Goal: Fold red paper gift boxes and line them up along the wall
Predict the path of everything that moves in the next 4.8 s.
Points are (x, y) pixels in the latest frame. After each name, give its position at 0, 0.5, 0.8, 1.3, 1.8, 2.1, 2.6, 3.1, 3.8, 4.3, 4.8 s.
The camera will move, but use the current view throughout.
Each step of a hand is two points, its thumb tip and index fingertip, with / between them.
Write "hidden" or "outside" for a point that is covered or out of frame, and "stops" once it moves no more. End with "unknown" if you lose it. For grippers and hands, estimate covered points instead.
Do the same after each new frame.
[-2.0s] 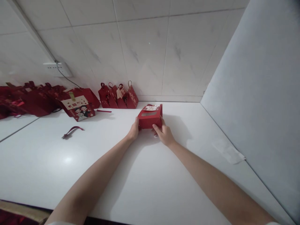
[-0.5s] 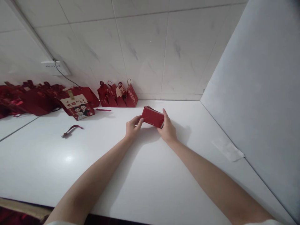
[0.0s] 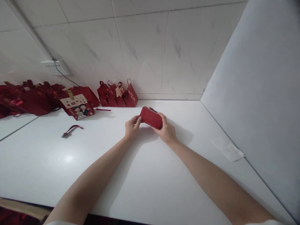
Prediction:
red gift box with window and cream picture flap: (151, 117) (150, 120) (150, 120) (150, 121) (151, 113) (151, 111) (152, 122) (152, 122) (152, 123) (151, 124) (153, 123)
left hand: (141, 118)/(143, 117) (147, 123)/(141, 109) (153, 129)/(145, 110) (150, 125)/(146, 113) (135, 115)/(142, 112) (143, 122)/(142, 111) (148, 129)/(149, 119) (147, 126)/(149, 119) (147, 126)/(149, 120) (148, 127)/(150, 122) (147, 129)/(151, 122)
right hand: (152, 127)/(158, 112) (152, 128)/(155, 115) (153, 129)/(155, 115) (152, 128)/(155, 115) (156, 128)/(150, 120) (157, 125)/(163, 109) (160, 120)/(157, 117) (160, 120)/(157, 116) (160, 121)/(157, 117) (146, 111)/(141, 98) (156, 105)/(154, 99)

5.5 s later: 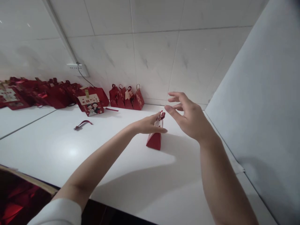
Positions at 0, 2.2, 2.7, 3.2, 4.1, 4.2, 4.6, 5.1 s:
red floral gift box with gold loop: (139, 100) (139, 100) (139, 100) (139, 100) (151, 122) (153, 126) (161, 136) (163, 139)
right hand: (169, 108)/(169, 95) (136, 146)/(130, 139) (135, 144)/(130, 137) (135, 142)/(130, 135) (142, 118)/(138, 114) (153, 106)/(148, 101) (164, 130)/(155, 115) (161, 117)/(162, 115)

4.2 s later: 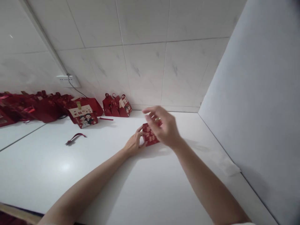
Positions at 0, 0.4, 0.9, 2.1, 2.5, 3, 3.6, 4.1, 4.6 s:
red floral gift box with gold loop: (150, 134) (159, 145) (160, 149) (160, 152) (159, 153) (158, 154) (159, 154) (159, 152) (158, 141)
left hand: (146, 141)/(146, 131) (158, 149)/(157, 139) (159, 156)/(158, 148) (157, 142)/(158, 142) (156, 144)/(156, 144) (155, 143)/(157, 143) (157, 145)/(156, 145) (160, 141)/(158, 143) (155, 135)/(155, 129)
right hand: (148, 119)/(143, 115) (161, 142)/(151, 127) (157, 129)/(158, 126) (164, 141)/(167, 146) (165, 143)/(165, 146) (163, 145)/(161, 146) (159, 146)/(161, 141) (163, 133)/(160, 137) (163, 123)/(160, 122)

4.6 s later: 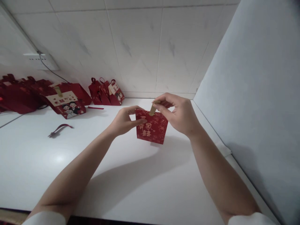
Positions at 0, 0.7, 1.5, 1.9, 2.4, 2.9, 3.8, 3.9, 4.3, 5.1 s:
red floral gift box with gold loop: (151, 127) (149, 129) (145, 120) (146, 121) (147, 123) (147, 122) (147, 120) (144, 117) stops
left hand: (147, 121)/(148, 115) (137, 121)/(137, 122) (135, 120)/(140, 120) (136, 122)/(137, 124) (138, 124)/(138, 124) (138, 123)/(138, 125) (138, 123)/(139, 124) (135, 121)/(136, 122) (136, 129)/(137, 124) (136, 128)/(136, 126)
right hand: (157, 105)/(153, 105) (162, 118)/(160, 122) (155, 120)/(152, 124) (156, 123)/(155, 124) (155, 125)/(155, 122) (154, 124)/(154, 123) (153, 125)/(154, 122) (150, 129)/(152, 122) (150, 130)/(152, 120) (152, 127)/(149, 124)

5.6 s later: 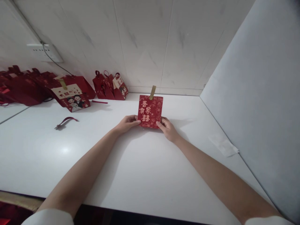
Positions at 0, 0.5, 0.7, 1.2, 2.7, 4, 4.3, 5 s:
left hand: (141, 122)/(141, 122) (141, 122)/(140, 123) (141, 122)/(141, 122) (141, 122)/(140, 122) (140, 120)/(142, 121) (143, 119)/(139, 109) unknown
right hand: (158, 122)/(154, 119) (158, 122)/(155, 119) (158, 122)/(155, 119) (158, 122)/(155, 120) (158, 122)/(154, 120) (156, 124)/(157, 114) (156, 125)/(157, 117) (159, 125)/(159, 128)

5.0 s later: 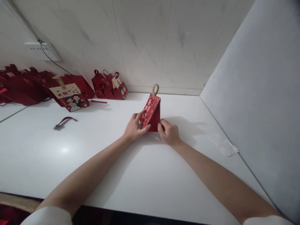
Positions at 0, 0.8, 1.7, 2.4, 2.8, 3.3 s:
left hand: (150, 126)/(145, 110) (154, 132)/(147, 110) (140, 114)/(142, 113) (140, 114)/(139, 120) (140, 114)/(139, 120) (140, 119)/(144, 116)
right hand: (159, 125)/(159, 128) (159, 125)/(161, 132) (160, 120)/(157, 120) (160, 119)/(163, 125) (159, 120)/(163, 125) (160, 119)/(159, 122)

